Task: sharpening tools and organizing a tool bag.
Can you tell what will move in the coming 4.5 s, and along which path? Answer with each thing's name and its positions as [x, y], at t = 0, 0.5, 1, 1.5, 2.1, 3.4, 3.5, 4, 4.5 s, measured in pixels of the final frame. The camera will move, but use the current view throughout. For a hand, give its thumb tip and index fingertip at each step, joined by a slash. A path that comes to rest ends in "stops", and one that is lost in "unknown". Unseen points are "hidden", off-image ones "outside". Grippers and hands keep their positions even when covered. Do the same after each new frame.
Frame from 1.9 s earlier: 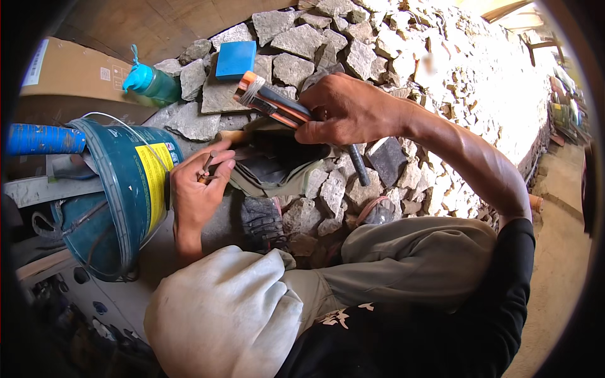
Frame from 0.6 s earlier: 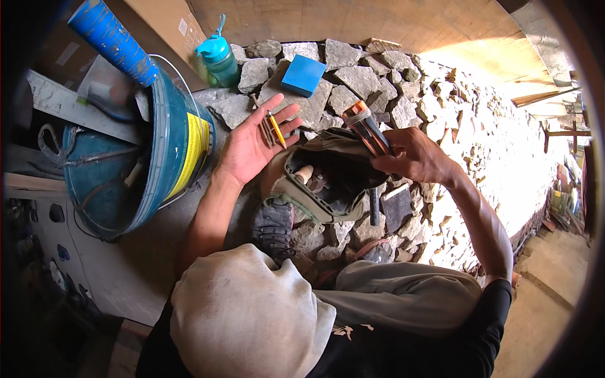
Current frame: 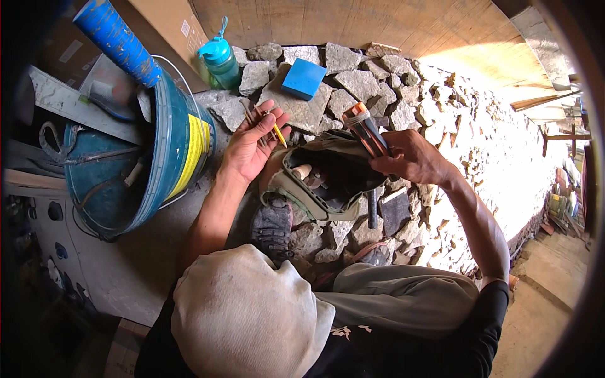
orange and black utility knife with blade case: [368, 133] [368, 129] [372, 106] [343, 86] [342, 84] [338, 82] [338, 82] [337, 85] [345, 95]
olive green tool bag: [326, 177] [327, 175] [355, 127] [350, 138] [347, 134] [344, 129] [345, 130] [321, 126] [306, 146]
short yellow pencil: [278, 133] [265, 128] hidden hidden hidden hidden hidden [146, 292] [306, 34]
bunch of rusty nails: [257, 121] [247, 120] [197, 218] hidden hidden hidden hidden hidden [289, 29]
left hand: [269, 119]/[270, 105] [249, 109]/[255, 107] [215, 232]/[216, 231] [230, 317]/[221, 308] [231, 311]/[219, 302] [224, 322]/[221, 308] [222, 324]/[219, 312] [151, 297]/[150, 292] [299, 50]/[319, 46]
right hand: [378, 164]/[385, 162] [378, 159]/[386, 157] [379, 138]/[381, 135] [352, 109]/[359, 112] [352, 107]/[361, 112] [347, 101]/[356, 108] [347, 101]/[356, 107] [349, 108]/[353, 111] [361, 125]/[363, 124]

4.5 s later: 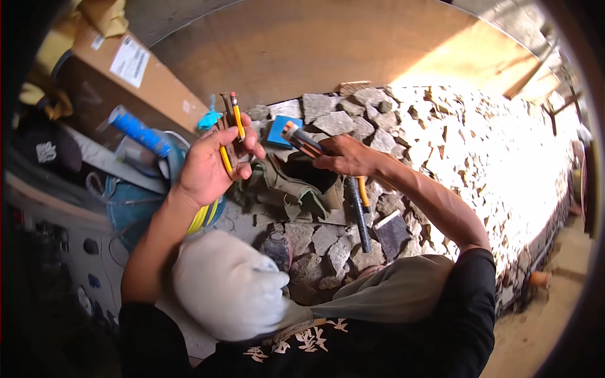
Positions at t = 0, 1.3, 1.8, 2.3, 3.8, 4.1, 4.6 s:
orange and black utility knife with blade case: [303, 141] [352, 135] [360, 168] [365, 179] stops
olive green tool bag: [291, 187] [283, 162] stops
short yellow pencil: [237, 115] [270, 155] [272, 161] [279, 165] [300, 197] stops
short yellow pencil: [226, 161] [270, 180] [269, 183] [275, 186] [295, 198] stops
bunch of rusty nails: [226, 115] [263, 156] hidden hidden hidden hidden hidden
left hand: [233, 128]/[250, 119] [271, 155]/[279, 143] [265, 161]/[276, 149] [273, 159]/[283, 147] [272, 162]/[315, 166] stops
right hand: [319, 162]/[328, 160] [357, 153]/[361, 155] [356, 185]/[355, 182] [337, 129]/[340, 128] [302, 179]/[302, 174] [304, 179]/[301, 174] [300, 190]/[290, 174]

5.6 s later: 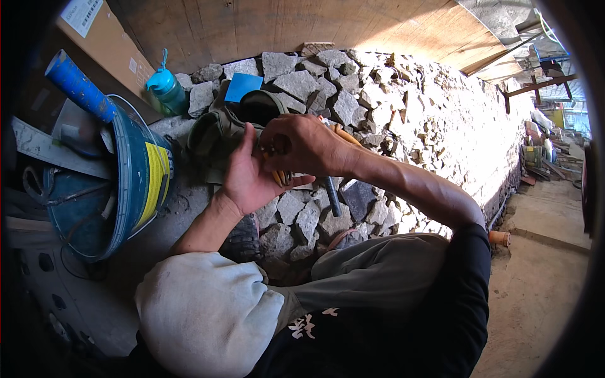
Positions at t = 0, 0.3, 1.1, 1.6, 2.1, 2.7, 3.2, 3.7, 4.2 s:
short yellow pencil: [283, 176] [290, 148] hidden hidden hidden hidden [207, 145] [244, 151] [260, 162]
short yellow pencil: [276, 177] [276, 160] hidden hidden hidden hidden hidden hidden hidden
bunch of rusty nails: hidden [284, 156] [221, 122] hidden hidden hidden hidden [251, 127] [273, 151]
left hand: [246, 124]/[290, 126] [253, 122]/[297, 123] [236, 119]/[237, 100] [223, 145]/[226, 136] [196, 135]/[200, 124] [179, 124]/[181, 116] [202, 105]/[219, 90] [234, 116]/[268, 101] [254, 134]/[273, 124]
right hand: [273, 162]/[266, 142] [280, 117]/[274, 122] [266, 101]/[274, 99] [266, 128]/[278, 132] [271, 149]/[274, 154] [494, 103]/[511, 113] [437, 73]/[439, 80] [274, 129]/[271, 123] [278, 142]/[271, 135]

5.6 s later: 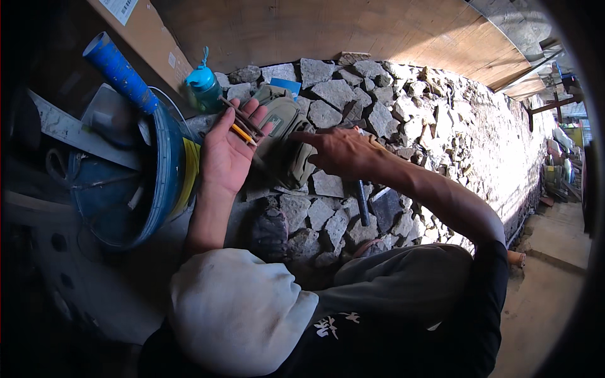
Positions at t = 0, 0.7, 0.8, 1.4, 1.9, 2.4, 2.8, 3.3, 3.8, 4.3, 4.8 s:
orange and black utility knife with blade case: [362, 145] [362, 145] [362, 145] [362, 145] [362, 145] [362, 145] [362, 145] [361, 141] [361, 142] [367, 142] [412, 77]
short yellow pencil: [243, 134] [300, 162] [299, 164] [335, 140] [370, 117] [329, 133] [302, 146] [327, 183] [294, 175] [260, 167] [226, 160]
bunch of rusty nails: [244, 118] [304, 139] [308, 143] [283, 142] [284, 147] [269, 125] hidden hidden hidden hidden [224, 201]
left hand: [227, 109]/[238, 99] [301, 136]/[311, 133] [304, 139]/[313, 137] [274, 131]/[283, 124] [279, 136]/[280, 116] [276, 128]/[275, 119] [324, 152]/[326, 145] [333, 179]/[329, 192] [286, 200]/[280, 202] [237, 198]/[232, 198] [228, 155]/[231, 135]
right hand: [317, 153]/[304, 141] [332, 175]/[324, 173] [332, 175]/[324, 173] [333, 169]/[319, 151] [382, 101]/[374, 87] [554, 106]/[541, 71] [335, 154]/[330, 159] [362, 154]/[372, 151] [363, 158]/[370, 147] [376, 145]/[377, 143] [411, 81]/[389, 90]

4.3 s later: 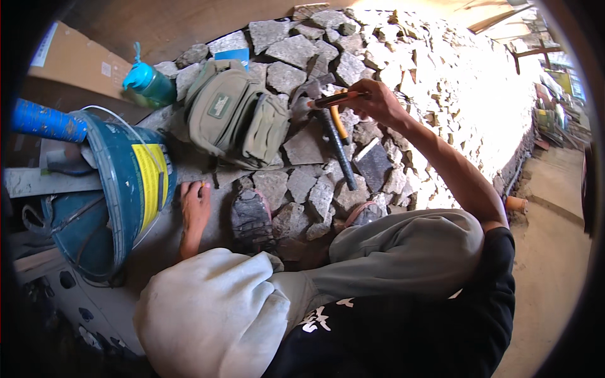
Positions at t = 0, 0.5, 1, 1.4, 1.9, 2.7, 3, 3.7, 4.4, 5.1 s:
orange and black utility knife with blade case: [338, 98] [377, 13] [318, 68] [316, 78] [295, 74] [298, 87] [300, 93] [277, 92] [394, 12] [383, 16]
olive green tool bag: [234, 115] [234, 115] [235, 113] [237, 109] [240, 102] [243, 120] [258, 128] [262, 149] [208, 162] hidden
small blue box: [233, 56] [233, 56] [233, 56] [233, 56] [233, 56] [191, 40] [239, 128] hidden hidden hidden
short yellow pencil: [214, 155] [178, 156] hidden hidden hidden hidden hidden hidden hidden hidden
left hand: [210, 187]/[207, 187] [177, 151]/[178, 127] [225, 111]/[199, 93] [256, 122]/[208, 79] [292, 126]/[280, 111] [198, 43]/[181, 40] [238, 125]/[222, 98] [279, 155]/[239, 107] [165, 158]/[164, 126] unknown
right hand: [349, 100]/[350, 97] [373, 16]/[347, 33] [332, 81]/[327, 94] [330, 86]/[328, 98] [290, 90]/[302, 97] [301, 118]/[305, 115] [297, 125]/[301, 119] [269, 124]/[268, 111] [392, 14]/[387, 10] [346, 3]/outside

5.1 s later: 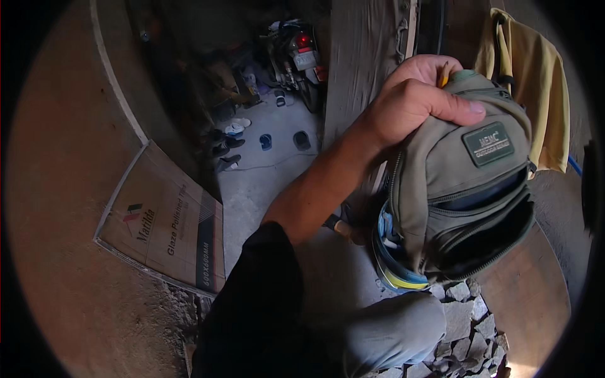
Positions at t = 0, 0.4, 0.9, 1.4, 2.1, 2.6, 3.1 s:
orange and black utility knife with blade case: outside [503, 377] hidden outside hidden [461, 363] outside
olive green tool bag: [463, 180] [439, 196] [426, 233] [417, 236] stops
short yellow pencil: [444, 75] [440, 157] [432, 197] [433, 212] [432, 230] hidden hidden
left hand: [485, 117]/[478, 108] [454, 132]/[459, 121] [439, 217]/[440, 213] [419, 220]/[426, 212] [443, 241]/[444, 241] [401, 368]/[400, 370] [383, 310]/[394, 303]
right hand: [511, 357]/[517, 356] [505, 375]/outside unknown

